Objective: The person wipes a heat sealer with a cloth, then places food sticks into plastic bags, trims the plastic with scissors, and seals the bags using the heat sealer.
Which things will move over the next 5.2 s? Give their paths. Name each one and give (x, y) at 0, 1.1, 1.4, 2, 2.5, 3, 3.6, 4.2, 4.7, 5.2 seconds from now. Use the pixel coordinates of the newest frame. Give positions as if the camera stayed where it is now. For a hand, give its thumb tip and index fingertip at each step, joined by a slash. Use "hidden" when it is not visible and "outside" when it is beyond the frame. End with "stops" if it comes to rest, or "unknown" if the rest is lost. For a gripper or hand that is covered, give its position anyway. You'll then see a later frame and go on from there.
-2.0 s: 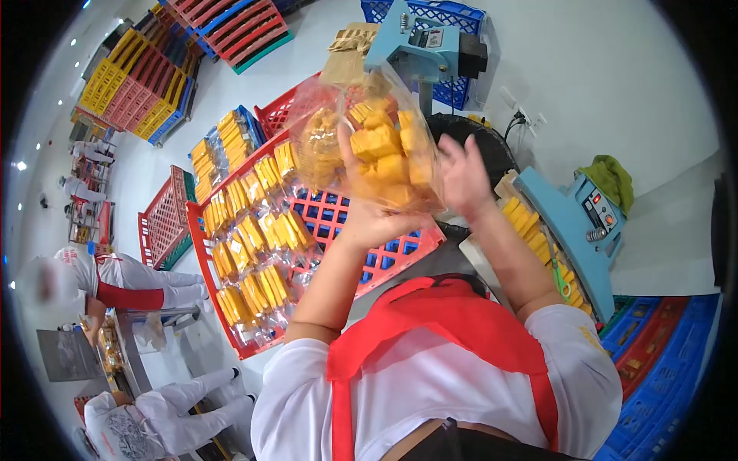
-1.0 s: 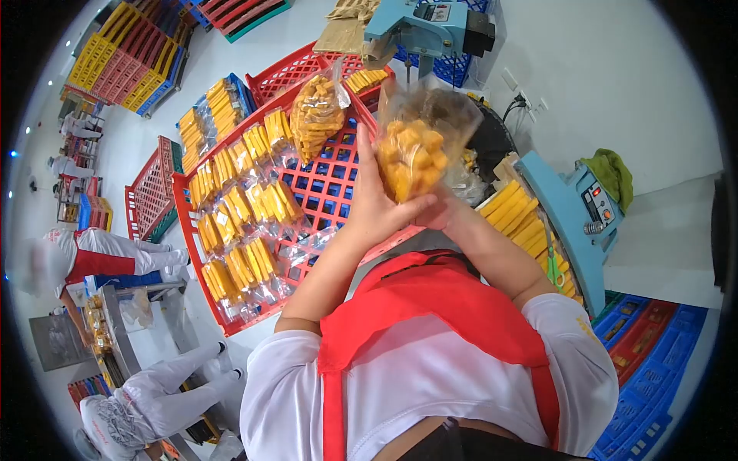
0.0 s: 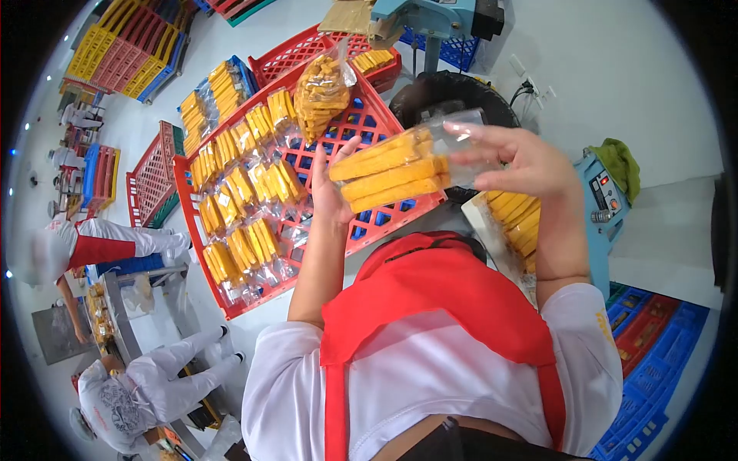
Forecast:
clear bag of yellow food sticks: (398, 167) (389, 156) (378, 164) (357, 172) (412, 177) (435, 178) (369, 207) (394, 188) (385, 192) (392, 208)
clear bag of yellow food sticks: hidden hidden hidden hidden hidden hidden (244, 264) (244, 264) (252, 246) (252, 243)
left hand: (313, 148)/(359, 137) (322, 139)/(351, 129) (327, 141)/(341, 128) (322, 156)/(350, 146) (413, 211)/(402, 136) (422, 153)/(454, 156) (340, 202)/(362, 203) (298, 258)/(300, 256) (289, 250)/(289, 248) (245, 213)/(247, 214)
right hand: (481, 175)/(456, 129) (441, 198)/(432, 144) (451, 199)/(434, 156) (415, 211)/(396, 166) (453, 164)/(434, 156) (493, 122)/(485, 112) (391, 171)/(398, 175) (419, 216)/(423, 213) (418, 220)/(414, 211) (365, 192)/(361, 176)

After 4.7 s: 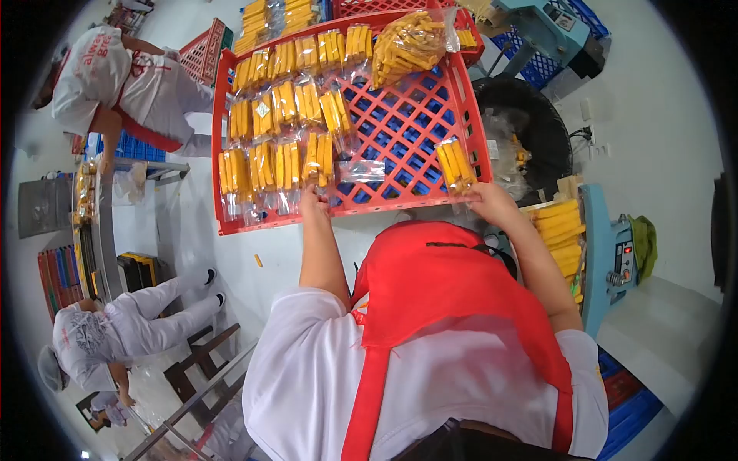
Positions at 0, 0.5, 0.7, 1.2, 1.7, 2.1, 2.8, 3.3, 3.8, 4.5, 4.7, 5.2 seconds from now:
clear bag of yellow food sticks: (318, 160) (378, 157) (441, 139) (499, 144) (488, 97) (541, 61) (526, 134) (520, 102) (571, 100) (593, 126) (604, 145) (657, 204)
left hand: (313, 184)/(314, 182) (314, 122)/(313, 125) (355, 89)/(361, 95) (369, 86)/(375, 89) outside (415, 64)/(408, 64) (457, 107)/(470, 82) (411, 82)/(429, 62) (395, 33)/(429, 23) (503, 82)/(502, 65) (517, 93)/(531, 91) (551, 124)/(559, 128)
right hand: (470, 206)/(467, 196) (443, 157)/(438, 140) (467, 129)/(431, 132) (503, 134)/(466, 125) (505, 115)/(464, 102) (541, 98)/(498, 74) (527, 119)/(499, 92) (530, 101)/(503, 75) (570, 140)/(571, 134) (586, 288)/(591, 284) (566, 309)/(574, 308) (590, 239)/(599, 226)

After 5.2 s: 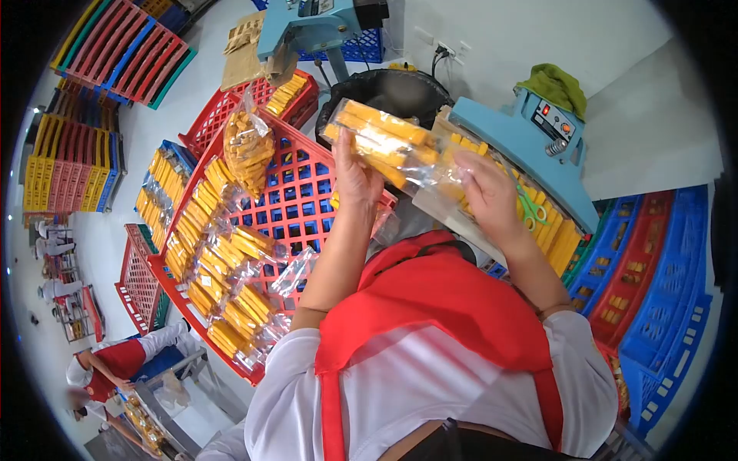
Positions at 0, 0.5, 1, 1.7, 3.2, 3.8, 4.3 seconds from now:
clear bag of yellow food sticks: (390, 144) (410, 158) (443, 162) (486, 175) (483, 165) stops
single yellow food stick: hidden hidden hidden (581, 180) (380, 128) (379, 133) (381, 134)
green-handled scissors: (529, 206) (529, 206) (529, 206) (529, 206) (572, 197) (429, 176) (433, 174)
left hand: (341, 131)/(357, 118) (360, 155)/(371, 128) (398, 145)/(396, 128) (443, 158)/(423, 133) (379, 135)/(383, 127) (385, 141)/(385, 130) (385, 141)/(386, 130)
right hand: (463, 175)/(459, 157) (457, 172)/(458, 147) (492, 170)/(494, 153) (599, 214)/(598, 204) (562, 214)/(563, 180) (442, 197)/(434, 162) (443, 195)/(436, 161)

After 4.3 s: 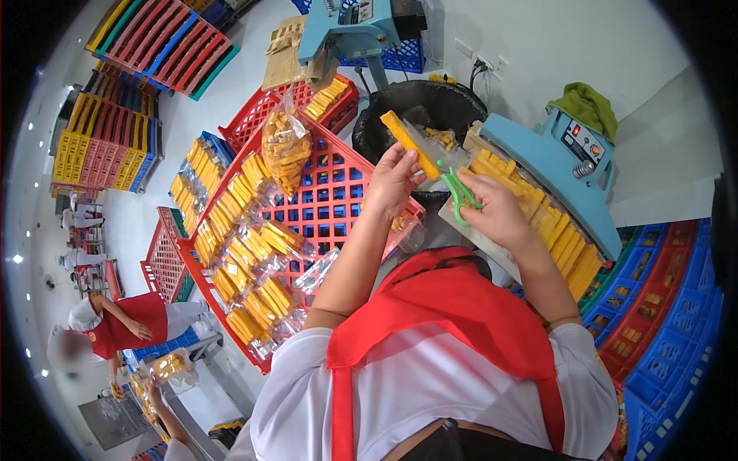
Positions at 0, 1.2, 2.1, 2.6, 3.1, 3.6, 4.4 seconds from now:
clear bag of yellow food sticks: (498, 173) (498, 173) (498, 173) (502, 190) (500, 178) (476, 202) (434, 199)
single yellow food stick: (409, 145) (432, 152) (580, 255) (549, 225) (550, 210) hidden hidden
green-handled scissors: (455, 188) (567, 222) (568, 230) stops
left hand: (413, 152)/(415, 142) (435, 158)/(433, 155) (449, 152)/(438, 148) (468, 172)/(458, 151) (439, 181)/(447, 123) (419, 154)/(432, 132) (393, 152)/(414, 142)
right hand: (464, 209)/(460, 175) (564, 236)/(572, 218) (605, 269)/(602, 262) (566, 254)/(567, 246) (579, 240)/(586, 224) (517, 244)/(522, 208) (488, 204)/(484, 181)

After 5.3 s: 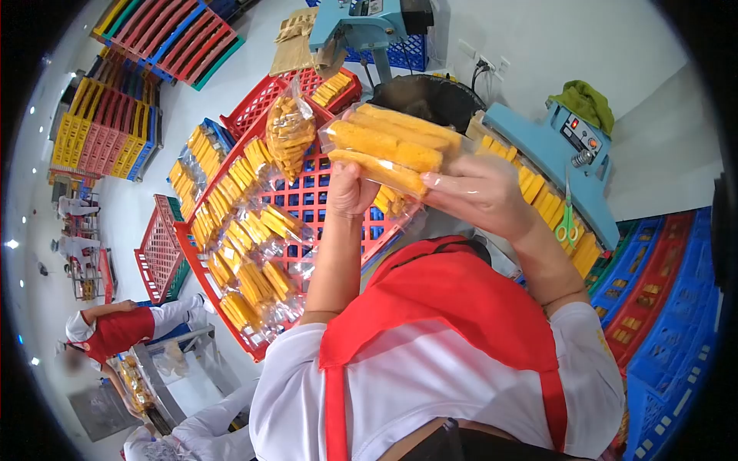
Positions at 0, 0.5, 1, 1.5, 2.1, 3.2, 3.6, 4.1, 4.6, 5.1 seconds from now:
clear bag of yellow food sticks: (390, 148) (456, 130) (465, 141) (429, 127) (377, 125) (431, 140) (319, 171) (328, 232) (314, 236) (314, 236)
clear bag of yellow food sticks: (281, 222) (281, 222) (281, 222) (281, 222) (281, 222) (281, 222) (281, 222) (281, 222) (281, 222) (308, 220)
left hand: (358, 169)/(361, 118) (358, 135)/(366, 136) (448, 160)/(425, 96) (350, 125)/(419, 109) (317, 130)/(356, 115) (413, 116)/(435, 114) (348, 188)/(333, 148) (369, 254)/(361, 231) (309, 247)/(295, 234) (253, 213)/(263, 207)
right hand: (439, 199)/(430, 180) (455, 99)/(454, 89) (430, 62)/(438, 67) (470, 62)/(475, 69) (433, 80)/(439, 84) (430, 100)/(424, 96) (349, 154)/(341, 151) (383, 233)/(375, 233) (391, 251)/(379, 236) (336, 185)/(336, 184)

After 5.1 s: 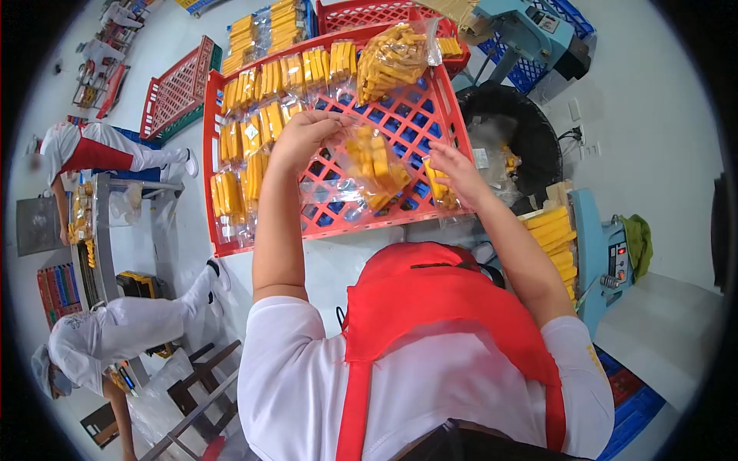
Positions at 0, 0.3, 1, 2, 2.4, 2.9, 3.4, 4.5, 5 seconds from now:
clear bag of yellow food sticks: (371, 159) (420, 157) (434, 110) (446, 109) (450, 117) (473, 165) (478, 176) (488, 153) (490, 132)
left hand: (337, 121)/(348, 120) (340, 65)/(386, 62) (443, 136)/(414, 80) (469, 125)/(412, 57) (478, 142)/(440, 69) (467, 136)/(512, 149) (486, 155)/(526, 170) (415, 140)/(472, 136) (428, 126)/(472, 130)
right hand: (436, 154)/(428, 148) (462, 151)/(412, 145) (500, 152)/(492, 115) (494, 190)/(518, 130) (486, 185)/(508, 129) (469, 118)/(452, 132) (479, 132)/(464, 142) (563, 103)/(567, 114) (567, 109)/(576, 123)

